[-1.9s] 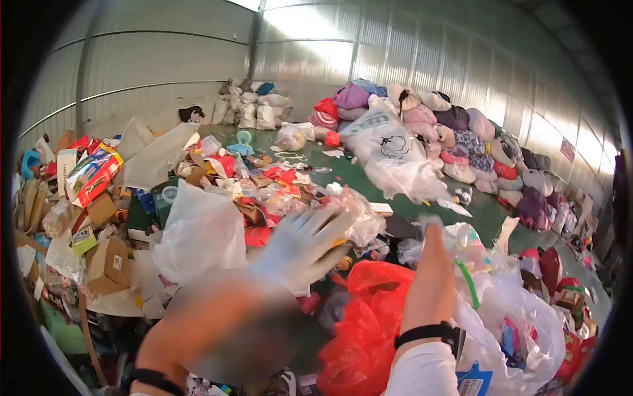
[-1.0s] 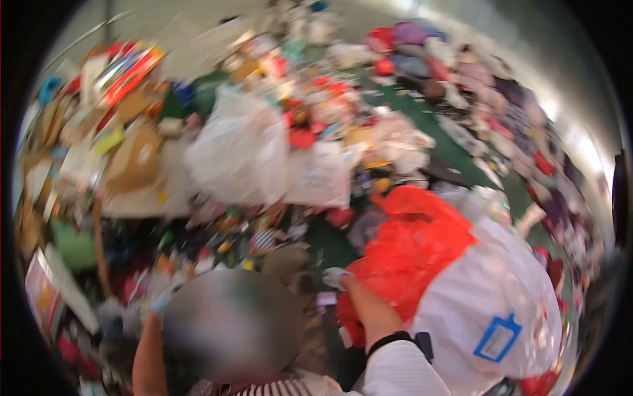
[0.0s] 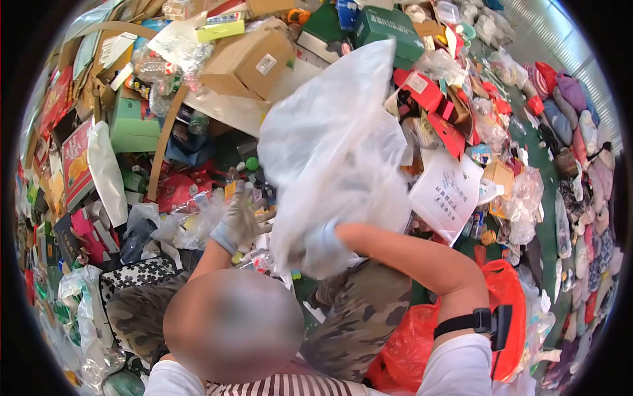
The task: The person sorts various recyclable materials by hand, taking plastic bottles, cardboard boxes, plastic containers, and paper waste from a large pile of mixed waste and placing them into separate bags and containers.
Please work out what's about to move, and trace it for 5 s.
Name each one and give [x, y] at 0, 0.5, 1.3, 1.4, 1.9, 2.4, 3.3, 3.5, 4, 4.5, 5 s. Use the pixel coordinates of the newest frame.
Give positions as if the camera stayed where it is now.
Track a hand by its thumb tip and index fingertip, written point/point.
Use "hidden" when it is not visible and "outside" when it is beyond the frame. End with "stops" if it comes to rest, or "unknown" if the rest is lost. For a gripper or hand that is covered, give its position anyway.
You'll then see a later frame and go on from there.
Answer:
translucent white plastic bag: [334, 163] [228, 223] [224, 301] [250, 290] [527, 64] [515, 107] hidden hidden hidden hidden hidden
green drink can: hidden hidden [350, 182] [350, 182] [350, 182] [350, 182] [350, 182] [350, 182] [301, 185] [298, 177] [298, 177]
blue checkered container: [354, 231] [354, 231] [354, 231] [354, 231] [354, 231] [354, 231] [354, 231] [354, 231] [249, 188] [238, 186] [238, 186]
flat white box with yellow sides: hidden hidden [367, 138] [367, 138] [367, 138] [367, 138] [367, 138] [367, 138] [340, 193] [329, 208] [329, 208]
left hand: [252, 190]/[265, 193] [203, 275]/[198, 262] [214, 320]/[220, 302] [242, 332]/[243, 311] [174, 325]/[174, 313] [262, 299]/[274, 306] [242, 240]/[257, 243] [283, 246]/[294, 265] [233, 209]/[250, 209] [209, 192]/[208, 194] [269, 219]/[261, 207]
right hand: [304, 260]/[295, 258] [301, 214]/[312, 174] [290, 327]/[253, 301] [290, 315]/[263, 295] [553, 125]/[548, 121] [405, 234]/[410, 242] [389, 167]/[395, 168] [383, 163]/[395, 169] [283, 196]/[287, 185] [367, 203]/[371, 193] [422, 217]/[430, 195]

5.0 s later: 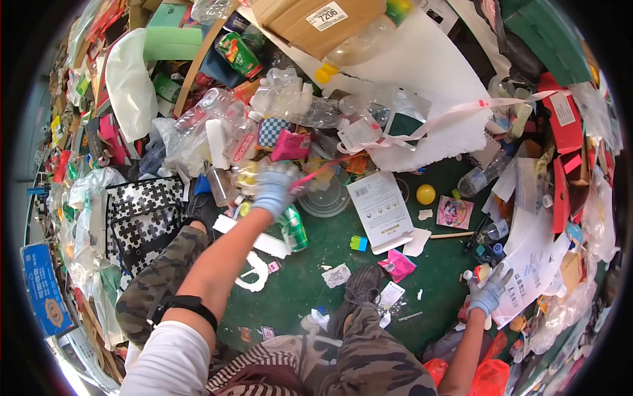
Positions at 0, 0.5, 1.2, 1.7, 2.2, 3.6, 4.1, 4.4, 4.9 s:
white padded mailer with Chinese writing: [529, 267] [504, 262] [387, 212] [324, 193] [373, 197] [355, 222] [323, 239] [338, 244] [322, 246]
black plastic bag: hidden hidden [470, 257] [410, 234] [383, 228] [323, 208] [281, 214] [301, 223] [274, 222]
small crumpled red plastic bag: [472, 311] [472, 311] [472, 311] [472, 311] [472, 311] [314, 260] [284, 260] [298, 267] [275, 272]
stack of white paper sheets: hidden hidden [511, 216] [511, 216] [511, 216] [511, 216] [501, 210] [450, 182] [430, 171]
printed certificate booklet: hidden hidden hidden hidden hidden [544, 192] [544, 192] [544, 192] [523, 207]
left hand: [299, 190]/[295, 170] [276, 184]/[276, 179] [339, 247]/[338, 228] [280, 223]/[277, 211] [321, 242]/[323, 247] [313, 242]/[312, 231] [281, 250]/[277, 236] [291, 253]/[294, 242] [254, 247]/[264, 241]
right hand: [479, 281]/[504, 263] [450, 282]/[458, 267] [310, 310]/[302, 300] [416, 270]/[431, 254] [319, 283]/[316, 275] [350, 266]/[341, 261] [518, 227]/[525, 235] [463, 193]/[475, 189] [532, 228]/[531, 237]

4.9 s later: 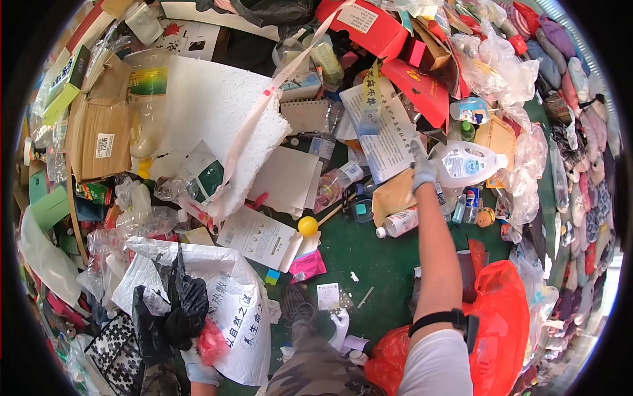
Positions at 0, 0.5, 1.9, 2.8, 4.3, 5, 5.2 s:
white padded mailer with Chinese writing: [226, 302] [222, 302] [184, 306] [507, 314] hidden hidden hidden
black plastic bag: [173, 309] [162, 316] hidden hidden hidden hidden hidden
printed certificate booklet: [384, 134] [304, 113] [313, 148] stops
left hand: [185, 334]/[190, 324] [176, 335]/[181, 322] [170, 314]/[163, 297] [175, 317]/[166, 299] outside/[199, 390] outside/[132, 386] outside/[140, 392]
right hand: [409, 142]/[420, 149] [277, 187]/[281, 173] [231, 317]/[223, 212] [542, 296]/[539, 287] [480, 298]/[484, 295] [316, 195]/[319, 183] [223, 111]/[236, 93]

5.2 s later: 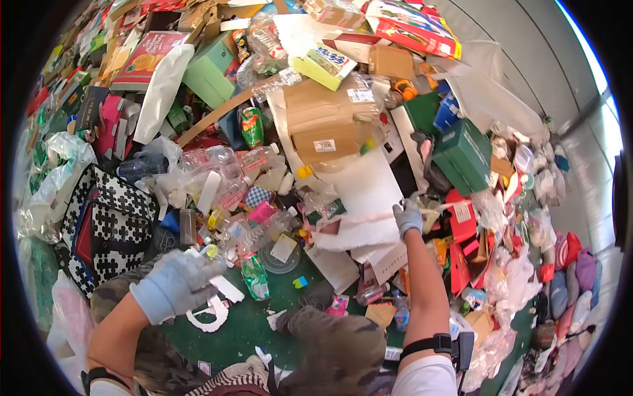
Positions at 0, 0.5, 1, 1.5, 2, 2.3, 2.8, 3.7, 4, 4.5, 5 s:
white foam sheet: [364, 203] [361, 201] [406, 209] [594, 244] [551, 316] [529, 319] [477, 359] stops
brown cardboard box: [326, 124] [326, 124] [326, 124] [326, 124] [326, 124] [326, 124] [326, 124] [259, 265] [237, 324] [225, 355] [228, 365]
white plastic holder with pink knob: hidden hidden hidden hidden hidden hidden [262, 152] [262, 152] [246, 311] [253, 325] [241, 336]
left hand: [214, 292]/[218, 274] [215, 307]/[217, 288] [234, 314]/[238, 293] [219, 311]/[222, 292] [180, 288]/[183, 280] [170, 274]/[173, 267] [248, 301]/[255, 282] [233, 303]/[240, 290] [242, 338]/[240, 311] [248, 336]/[249, 320] [221, 340]/[224, 336]
right hand: [395, 207]/[403, 205] [388, 206]/[400, 209] [473, 208]/[482, 196] [550, 337]/[541, 327] [522, 356]/[519, 351] [522, 337]/[519, 338] [370, 244]/[361, 222] [272, 325]/[273, 322] [273, 377]/[274, 375] outside outside/[271, 395]

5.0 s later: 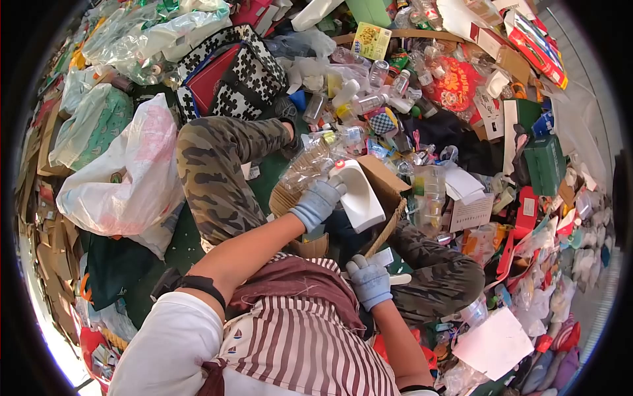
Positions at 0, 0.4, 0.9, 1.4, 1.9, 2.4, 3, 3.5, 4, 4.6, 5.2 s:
brown cardboard box: [346, 210] [340, 211] [312, 214] [273, 205] [273, 205] [273, 205] [273, 205] [273, 205] [292, 188] [309, 191] [317, 207]
white plastic holder with pink knob: [358, 196] [355, 179] [365, 184] [380, 162] [371, 179] [351, 195] [356, 178] [358, 166] [354, 138] stops
blue plastic holder: hidden hidden hidden hidden hidden hidden hidden hidden [310, 211] [310, 211] [347, 213]
left hand: [335, 195]/[341, 191] [330, 190]/[335, 179] [345, 184]/[351, 178] [337, 153]/[338, 141] [350, 191]/[354, 153] [353, 188]/[357, 161] [334, 183]/[334, 181] [326, 191]/[326, 190] [329, 251]/[338, 241] [333, 247]/[334, 243] [344, 201]/[347, 194]
right hand: [352, 273]/[352, 270] [349, 274]/[350, 269] [394, 214]/[399, 209] [388, 183]/[376, 182] [369, 196]/[374, 186] [371, 197]/[381, 182] [370, 199]/[360, 202] [366, 190]/[363, 191] [358, 233]/[351, 219] [389, 252]/[390, 244] [388, 275]/[388, 264]

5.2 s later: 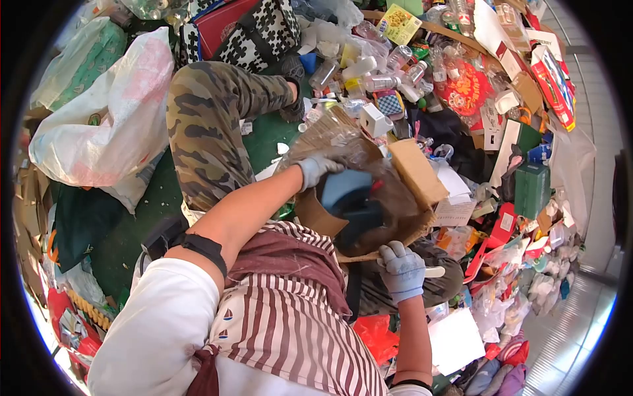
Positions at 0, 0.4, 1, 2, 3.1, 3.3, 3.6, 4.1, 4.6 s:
brown cardboard box: [366, 193] [383, 197] [379, 199] [374, 186] [348, 179] [342, 169] [329, 166] [311, 160] [329, 165]
blue plastic holder: [345, 190] [348, 170] [371, 95] [338, 67] stops
blue plastic holder: [360, 223] [360, 223] [360, 223] [378, 171] [357, 74] [349, 62] [334, 41] [340, 80] [339, 80]
left hand: [344, 177]/[347, 170] [341, 148]/[349, 149] [349, 74]/[342, 79] [365, 160]/[374, 131] [357, 89]/[353, 58] [348, 83]/[349, 53] [334, 72]/[337, 46] [333, 91]/[333, 92] [336, 75]/[320, 59]
right hand: [382, 262]/[385, 251] [379, 260]/[381, 250] [370, 257]/[376, 252] [367, 245]/[372, 242] [356, 249]/[363, 246] [355, 249]/[361, 245] unknown

